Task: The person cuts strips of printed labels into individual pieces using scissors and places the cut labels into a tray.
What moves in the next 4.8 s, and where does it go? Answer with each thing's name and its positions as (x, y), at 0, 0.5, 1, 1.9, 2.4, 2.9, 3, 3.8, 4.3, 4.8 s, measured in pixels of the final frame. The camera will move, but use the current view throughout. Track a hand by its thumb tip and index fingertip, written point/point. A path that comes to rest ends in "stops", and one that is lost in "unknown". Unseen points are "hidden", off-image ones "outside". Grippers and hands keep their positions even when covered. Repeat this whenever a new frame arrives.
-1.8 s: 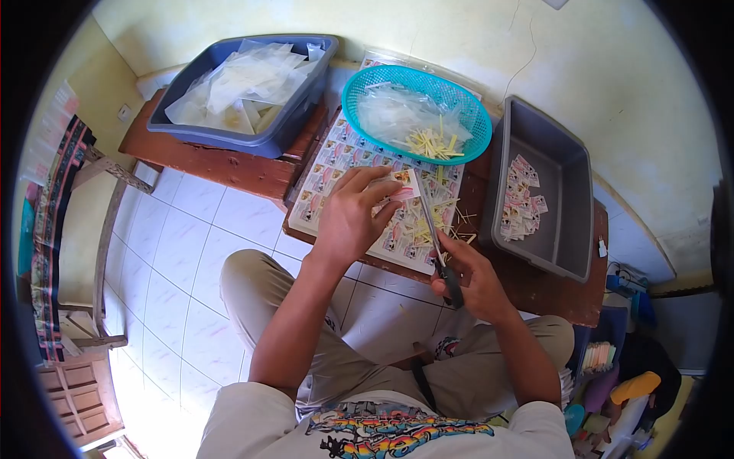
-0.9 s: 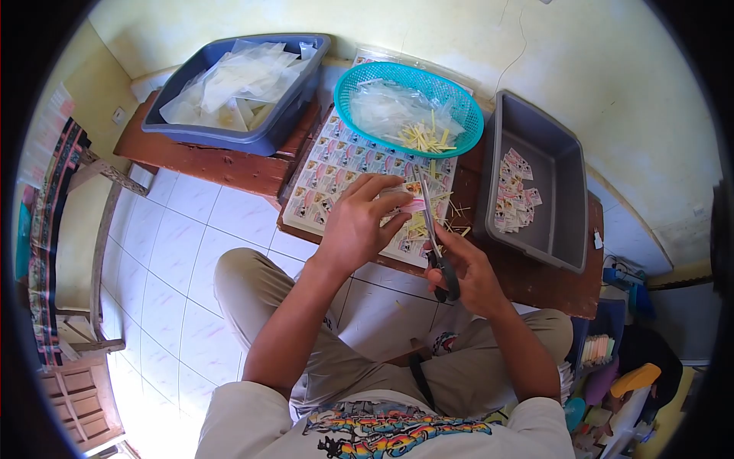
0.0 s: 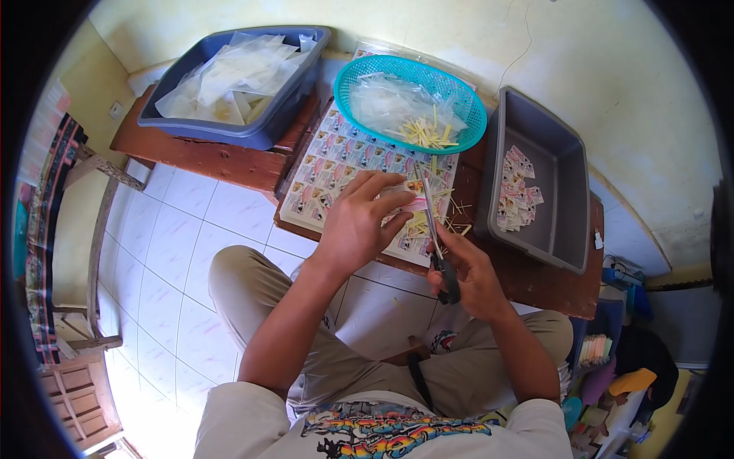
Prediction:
black-handled scissors: (437, 246) (436, 242) (436, 243) (435, 242) (436, 243) (436, 243) (436, 242) (433, 230) (433, 219) (431, 223)
right hand: (427, 278)/(434, 221) (426, 279)/(434, 221) (426, 279)/(434, 222) (424, 278)/(433, 221) (423, 277)/(433, 222) (425, 278)/(432, 224) (424, 279)/(432, 223) (426, 264)/(435, 215) (432, 255)/(430, 216) (434, 249)/(432, 213)

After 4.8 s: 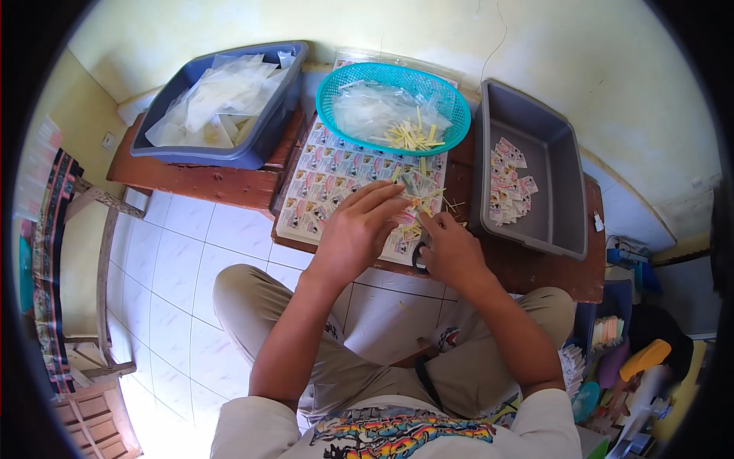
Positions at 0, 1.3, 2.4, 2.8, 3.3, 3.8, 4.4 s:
small stack of printed labels: (407, 208) (407, 194) (395, 186) (398, 186) (384, 180) (386, 174) (388, 174)
left hand: (393, 224)/(406, 202) (401, 226)/(410, 190) (386, 200)/(384, 186) (389, 199)/(386, 184) (376, 195)/(373, 180) (384, 193)/(375, 176) (387, 196)/(377, 178)
right hand: (430, 250)/(425, 214) (419, 203)/(421, 195) (420, 239)/(425, 210) (430, 252)/(427, 219) (431, 257)/(432, 209) (413, 283)/(418, 210) (409, 280)/(416, 208)

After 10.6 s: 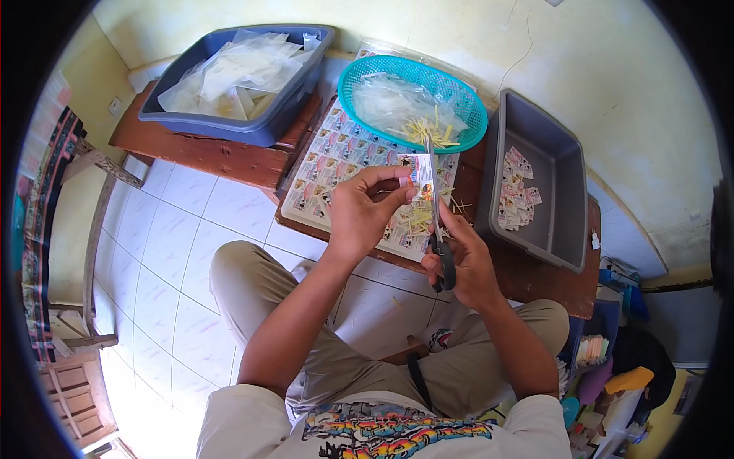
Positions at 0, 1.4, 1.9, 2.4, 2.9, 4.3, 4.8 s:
small stack of printed labels: (417, 176) (423, 181) (440, 184) (450, 186) (439, 181) (412, 160) (418, 160)
left hand: (411, 191)/(405, 175) (411, 181)/(413, 169) (435, 186)/(440, 171) (449, 191)/(453, 171) (431, 188)/(434, 171) (405, 170)/(403, 152) (411, 169)/(409, 150)
right hand: (420, 261)/(436, 198) (431, 250)/(432, 209) (442, 235)/(442, 205) (465, 193)/(465, 180) (461, 189)/(462, 173) (432, 258)/(450, 198) (436, 262)/(447, 196)

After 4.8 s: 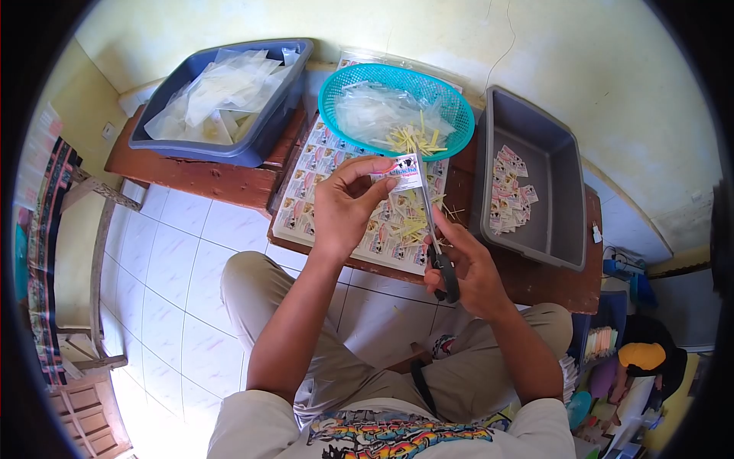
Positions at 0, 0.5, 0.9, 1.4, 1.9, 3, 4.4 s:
black-handled scissors: (434, 235) (433, 234) (434, 234) (434, 233) (434, 233) (432, 235) (426, 249)
small stack of printed labels: (399, 173) (402, 176) (404, 176) (404, 175) (404, 174) (400, 176) (406, 210)
left hand: (392, 183)/(390, 164) (394, 187)/(392, 166) (397, 187)/(395, 166) (396, 185)/(395, 165) (397, 186)/(396, 167) (392, 184)/(390, 164) (394, 204)/(404, 190)
right hand: (422, 278)/(432, 208) (420, 279)/(433, 206) (419, 277)/(433, 207) (418, 274)/(433, 207) (417, 275)/(432, 208) (419, 265)/(432, 208) (425, 221)/(425, 208)

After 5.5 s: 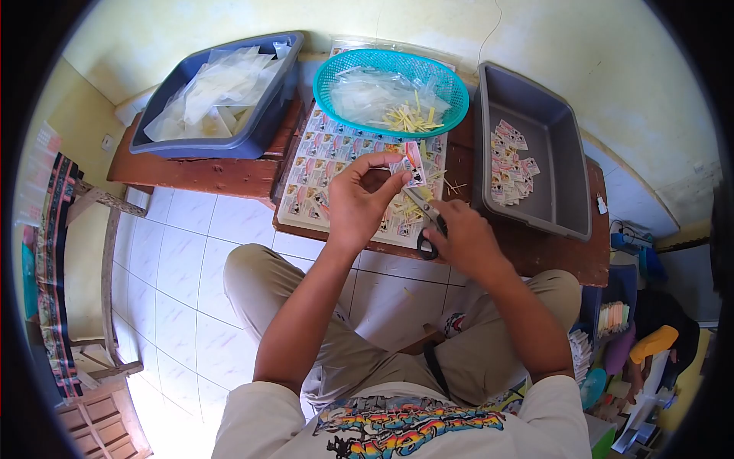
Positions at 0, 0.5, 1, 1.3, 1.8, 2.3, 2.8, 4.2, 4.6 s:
small stack of printed labels: (407, 166) (413, 166) (398, 158) (399, 148) (404, 149) (406, 150) (407, 152) hidden (409, 153)
left hand: (405, 176)/(399, 159) (413, 178)/(403, 158) (399, 170)/(389, 152) (403, 162)/(390, 144) (407, 164)/(394, 145) unknown
right hand: (431, 229)/(434, 202) (432, 244)/(430, 205) (428, 257)/(435, 199) (433, 250)/(441, 188) (428, 257)/(433, 187) (428, 254)/(433, 186) (429, 253)/(434, 186) (426, 255)/(435, 185) (428, 249)/(435, 185)

